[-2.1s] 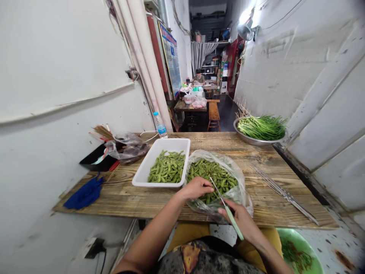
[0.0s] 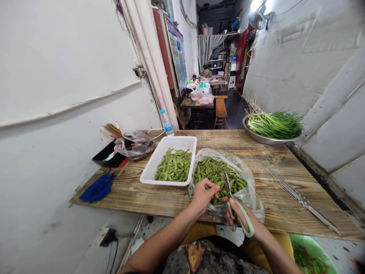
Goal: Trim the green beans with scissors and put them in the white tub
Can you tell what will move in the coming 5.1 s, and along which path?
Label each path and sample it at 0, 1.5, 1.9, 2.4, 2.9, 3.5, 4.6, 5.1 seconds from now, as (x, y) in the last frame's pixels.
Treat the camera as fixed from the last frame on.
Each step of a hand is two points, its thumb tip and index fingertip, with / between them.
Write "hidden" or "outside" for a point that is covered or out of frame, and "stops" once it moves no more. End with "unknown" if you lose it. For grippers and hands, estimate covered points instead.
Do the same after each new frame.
green bean pod: (216, 190) (206, 182) hidden hidden hidden hidden hidden hidden
green bean pod: hidden hidden hidden hidden (209, 183) (216, 185) (222, 190) hidden
left hand: (220, 186)/(214, 189) (206, 176)/(203, 179) (199, 168)/(200, 170) (217, 175)/(218, 174) (212, 181)/(211, 183) (222, 185)/(222, 189) (223, 186)/(217, 185) (199, 171)/(199, 167)
right hand: (228, 199)/(225, 208) (229, 201)/(227, 204) (231, 201)/(227, 201) (230, 204)/(226, 203) (232, 205)/(229, 205) (226, 211)/(223, 205) (228, 204)/(225, 208) (232, 201)/(228, 200)

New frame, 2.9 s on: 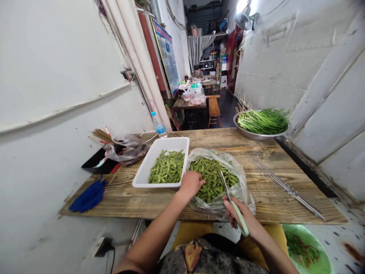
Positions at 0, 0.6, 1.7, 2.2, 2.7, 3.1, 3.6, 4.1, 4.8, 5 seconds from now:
scissors with mint green handles: (232, 202) (224, 204) (227, 201) (231, 199) (226, 204) (226, 204) (226, 202) (224, 202) (228, 203) (225, 205)
green bean pod: (202, 181) (208, 183) (213, 187) hidden hidden hidden hidden hidden hidden hidden
left hand: (205, 179)/(204, 181) (213, 183)/(214, 186) (214, 183)/(209, 182) (191, 171)/(191, 167) (207, 183)/(209, 181) (210, 182)/(209, 179) (211, 180)/(210, 177) (202, 178)/(202, 179) (205, 185)/(207, 184) (209, 183)/(209, 181)
right hand: (224, 201)/(222, 201) (218, 207)/(216, 202) (220, 200)/(217, 204) (223, 197)/(221, 196) (219, 205)/(217, 205) (218, 206)/(218, 208) (218, 204)/(216, 199) (217, 205)/(216, 203) stops

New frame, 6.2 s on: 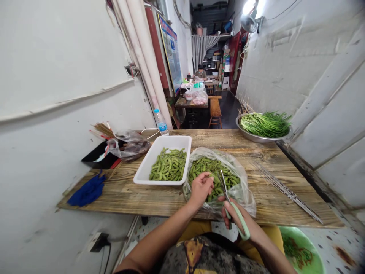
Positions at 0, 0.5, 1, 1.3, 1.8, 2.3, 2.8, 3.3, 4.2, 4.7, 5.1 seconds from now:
left hand: (214, 178)/(212, 178) (217, 183)/(215, 186) (208, 186)/(203, 189) (214, 189)/(215, 190) (213, 200)/(216, 200) (214, 183)/(211, 184) (217, 185)/(215, 187) (216, 183)/(214, 185) (215, 192)/(216, 196) (184, 166)/(185, 161) (199, 167)/(199, 171)
right hand: (225, 202)/(218, 201) (221, 201)/(218, 204) (225, 200)/(221, 200) (223, 206)/(220, 206) (224, 209)/(221, 208) (225, 206)/(222, 208) (218, 206)/(216, 207) (220, 205)/(219, 207) (222, 210)/(220, 205) (223, 206)/(222, 202) (223, 205)/(221, 203)

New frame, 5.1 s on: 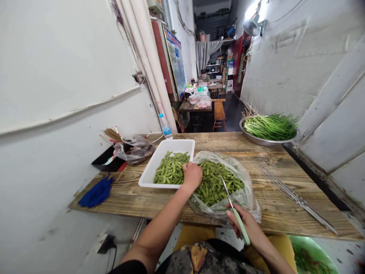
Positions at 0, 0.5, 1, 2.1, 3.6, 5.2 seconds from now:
left hand: (202, 171)/(202, 174) (217, 184)/(218, 190) (217, 186)/(218, 191) (195, 171)/(195, 167) (219, 180)/(217, 182) unknown

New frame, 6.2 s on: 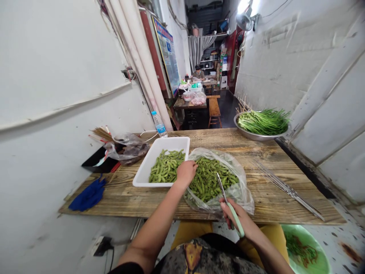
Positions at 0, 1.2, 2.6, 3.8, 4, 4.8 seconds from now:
green bean pod: (196, 164) (211, 183) (171, 163) hidden hidden hidden
left hand: (200, 166)/(200, 166) (214, 183)/(214, 185) (182, 165)/(181, 159) (201, 174)/(205, 161) (202, 176)/(206, 174) (212, 177)/(212, 178)

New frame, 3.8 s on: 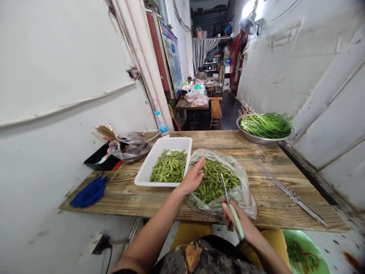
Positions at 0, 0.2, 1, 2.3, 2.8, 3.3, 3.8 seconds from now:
green bean pod: hidden (203, 177) (211, 178) (215, 185) (214, 186) hidden hidden
left hand: (203, 176)/(207, 163) (204, 178)/(208, 176) (214, 179)/(214, 181) (217, 180)/(212, 183) (214, 181)/(209, 183) unknown

